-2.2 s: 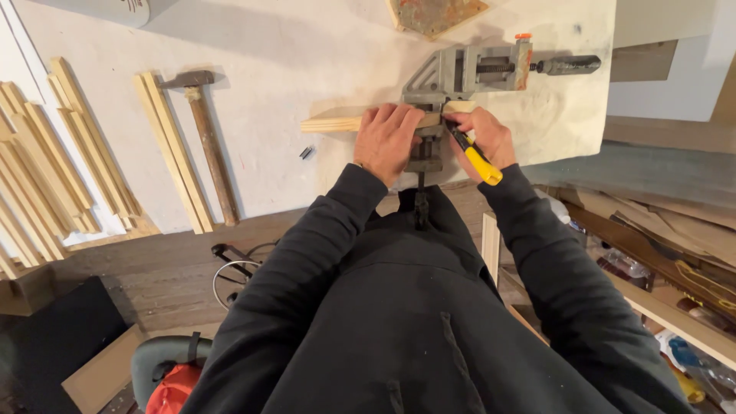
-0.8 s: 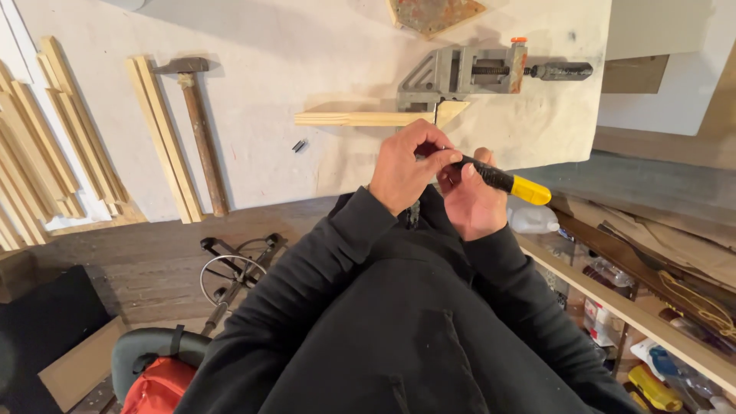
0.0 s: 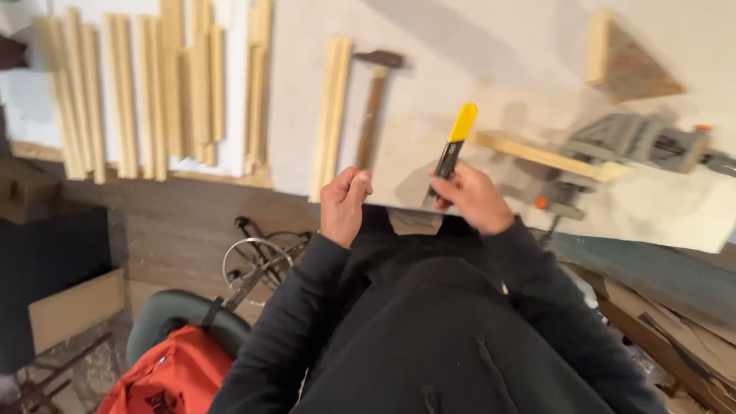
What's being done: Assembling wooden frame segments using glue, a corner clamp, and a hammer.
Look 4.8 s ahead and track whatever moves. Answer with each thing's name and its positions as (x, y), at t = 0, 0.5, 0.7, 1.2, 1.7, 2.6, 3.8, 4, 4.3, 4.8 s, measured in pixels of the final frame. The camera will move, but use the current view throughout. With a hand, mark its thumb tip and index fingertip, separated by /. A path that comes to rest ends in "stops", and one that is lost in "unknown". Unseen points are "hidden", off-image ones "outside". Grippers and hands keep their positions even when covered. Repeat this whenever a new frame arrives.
yellow and black utility knife: (452, 152) (390, 52) stops
grey metal corner clamp: (615, 147) (615, 147) (615, 147) (615, 147) (615, 147) (643, 120) (643, 128) stops
long thin wooden frame strip: hidden (227, 64) (227, 64) (242, 44) (345, 93) (459, 104) (491, 49) (486, 87) (520, 127) (497, 103)
short wooden frame strip: hidden hidden hidden hidden (334, 85) (440, 106) (462, 108) (449, 112) (434, 109) (451, 66)
long wooden frame strip: hidden hidden hidden hidden (345, 80) (463, 113) (455, 100) stops
short wooden frame strip: hidden hidden hidden hidden (340, 91) (464, 106) (485, 104) (477, 116) (465, 86) (465, 86)
thick mitred wooden strip: (541, 156) (541, 156) (541, 156) (541, 156) (541, 156) (552, 143) (578, 158) stops
left hand: (364, 172)/(368, 189) (199, 158)/(211, 152) (210, 134)/(212, 136) (252, 97)/(230, 79) (334, 140)/(350, 127) (450, 145)/(438, 133) (444, 142)/(441, 122) (436, 140)/(442, 121) (425, 125)/(436, 110) (450, 76)/(465, 61)
right hand: (438, 182)/(435, 176) (405, 132)/(405, 144) (384, 162)/(392, 189) (393, 183)/(392, 202) (567, 198)/(600, 200) (571, 161)/(577, 141) (471, 138)/(494, 127) (476, 138)/(500, 126) (518, 148)/(529, 145) (457, 148)/(464, 137)

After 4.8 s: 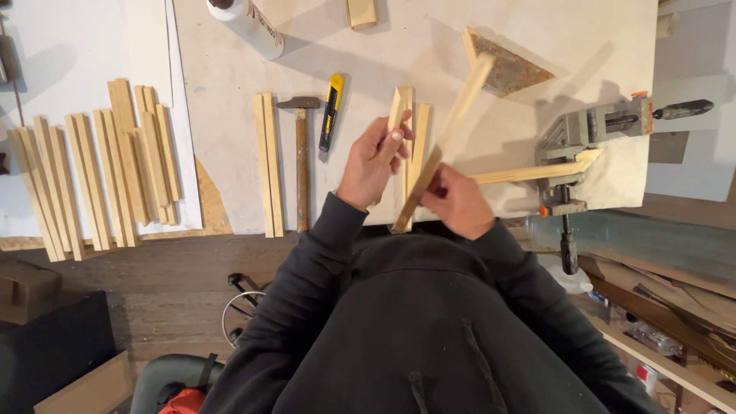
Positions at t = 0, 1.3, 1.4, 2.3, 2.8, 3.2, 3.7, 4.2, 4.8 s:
white glue bottle: (247, 25) (247, 25) (247, 25) (247, 25) (247, 25) (247, 25) (305, 24) (378, 65) (589, 185)
long thin wooden frame strip: (443, 144) (398, 201) (399, 201) (410, 187) (388, 193) (293, 236) (299, 248) (418, 205) (451, 227)
short wooden frame strip: (394, 121) (409, 165) (410, 164) (411, 166) (382, 175) (280, 227) (288, 239) (405, 187) (440, 209)
left hand: (396, 130)/(406, 114) (406, 181)/(409, 173) (407, 181)/(409, 173) (409, 193)/(407, 191) (394, 209)/(382, 195) (307, 255)/(299, 240) (310, 261)/(300, 251) (416, 232)/(403, 206) (446, 264)/(437, 224)
right hand: (419, 189)/(422, 176) (420, 166)/(423, 165) (420, 165)/(423, 165) (422, 164)/(424, 165) (407, 168)/(402, 165) (293, 59)/(247, 90) (366, 9)/(322, 0) unknown

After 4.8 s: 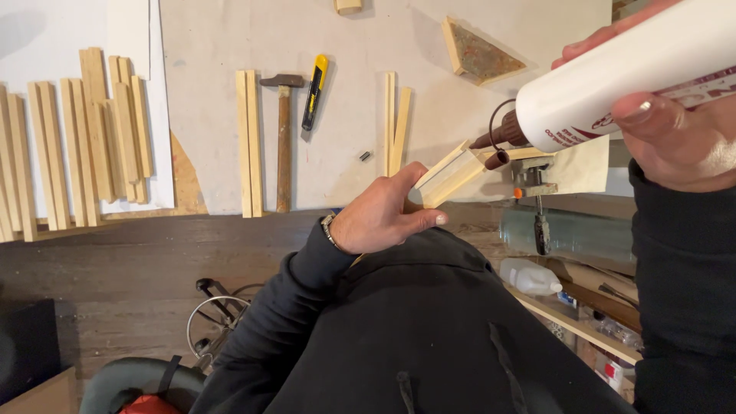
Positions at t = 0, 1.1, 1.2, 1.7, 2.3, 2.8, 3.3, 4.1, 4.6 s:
white glue bottle: (627, 78) (621, 96) (619, 101) (619, 106) (619, 112) (618, 104) (621, 108) (623, 116) (630, 125)
right hand: (616, 112)/(600, 59) (614, 137)/(599, 67) (609, 146)/(610, 64) (606, 145)/(619, 68) (601, 148)/(609, 71) (601, 143)/(607, 66) (602, 144)/(607, 69) (606, 153)/(605, 78) (622, 168)/(622, 96)

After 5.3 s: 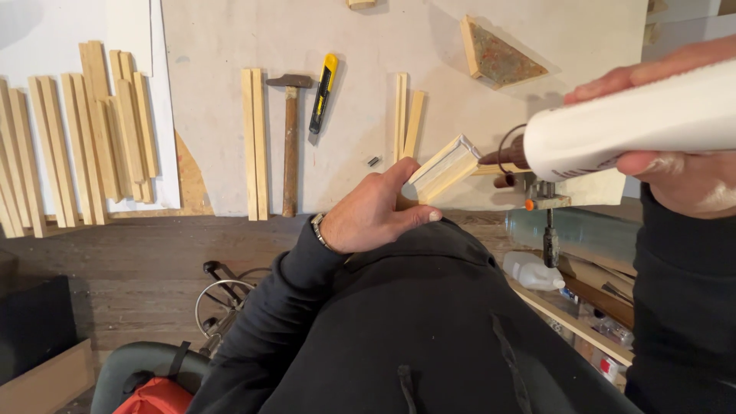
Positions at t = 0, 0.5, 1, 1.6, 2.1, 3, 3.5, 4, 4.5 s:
white glue bottle: (633, 123) (641, 124) (642, 68) outside outside outside stops
long thin wooden frame strip: (446, 182) (451, 179) (418, 172) (237, 175) (238, 153) (441, 185) outside (644, 93) (581, 88)
short wooden frame strip: (435, 160) (436, 159) (405, 159) (248, 189) (246, 170) (425, 170) (350, 75) (434, 138) (446, 150)
left hand: (438, 215)/(426, 180) (440, 214)/(427, 180) (410, 209)/(398, 180) (274, 219)/(252, 206) (260, 194)/(252, 192) (417, 181)/(412, 188) (361, 76)/(364, 84) (437, 157)/(431, 163) (455, 171)/(439, 166)
right hand: (619, 160)/(626, 85) (627, 164)/(631, 88) (684, 68)/(640, 55) outside unknown

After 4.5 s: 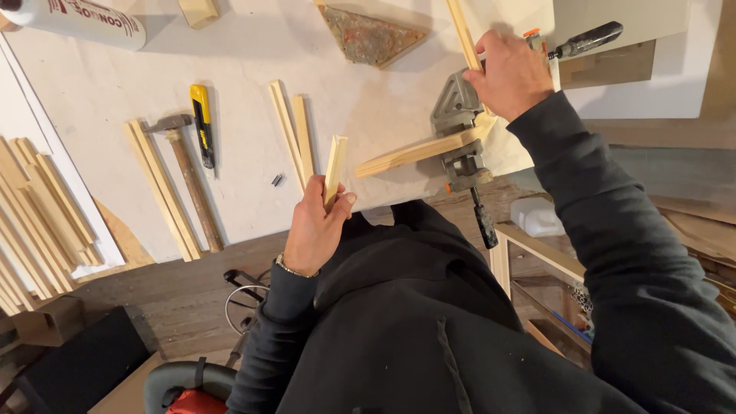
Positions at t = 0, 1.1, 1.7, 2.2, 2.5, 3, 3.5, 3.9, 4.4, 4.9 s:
long thin wooden frame strip: (466, 40) (485, 38) (438, 45) stops
short wooden frame strip: (335, 173) (347, 161) (387, 132) hidden hidden hidden hidden hidden hidden hidden
short wooden frame strip: (304, 136) (304, 136) (304, 136) (304, 136) (304, 136) (304, 136) (304, 136) (288, 134) (329, 114) (400, 142)
thick mitred wooden strip: (419, 151) (419, 151) (419, 151) (419, 151) (419, 151) (419, 151) (419, 151) (419, 151) (419, 151) (402, 154)
left hand: (350, 193)/(336, 190) (356, 187)/(343, 180) (373, 157)/(373, 147) outside unknown
right hand: (467, 72)/(485, 50) (492, 63)/(512, 66) (510, 76)/(516, 67) (533, 153)/(535, 148) (533, 174)/(535, 170) (525, 98)/(537, 67) (478, 74)/(482, 67) (468, 165)/(476, 185) (476, 177)/(481, 191) (471, 177)/(478, 191)

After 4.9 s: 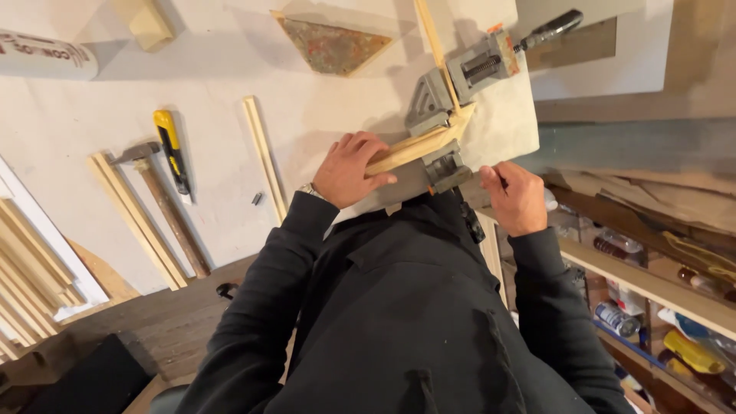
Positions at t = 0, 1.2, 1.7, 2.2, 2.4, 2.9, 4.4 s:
mottled trapezoid wooden block: (330, 46) (351, 59) (405, 94) (405, 93) (405, 93) (401, 125) (442, 65)
long thin wooden frame strip: (435, 46) (435, 46) (403, 33) (397, 39) (400, 39) (442, 43) (442, 43)
short wooden frame strip: (408, 140) (391, 143) hidden hidden hidden (364, 162) hidden
left hand: (389, 179)/(383, 156) (331, 65)/(328, 54) (392, 106)/(383, 74) (398, 108)/(386, 55) (394, 110)/(373, 70) (336, 181)/(351, 160) (458, 103)/(420, 47)
right hand: (483, 169)/(490, 182) (491, 113)/(501, 114) (393, 20)/outside (390, 29)/outside (395, 25)/outside (419, 147)/(387, 112) (456, 201)/(468, 200)

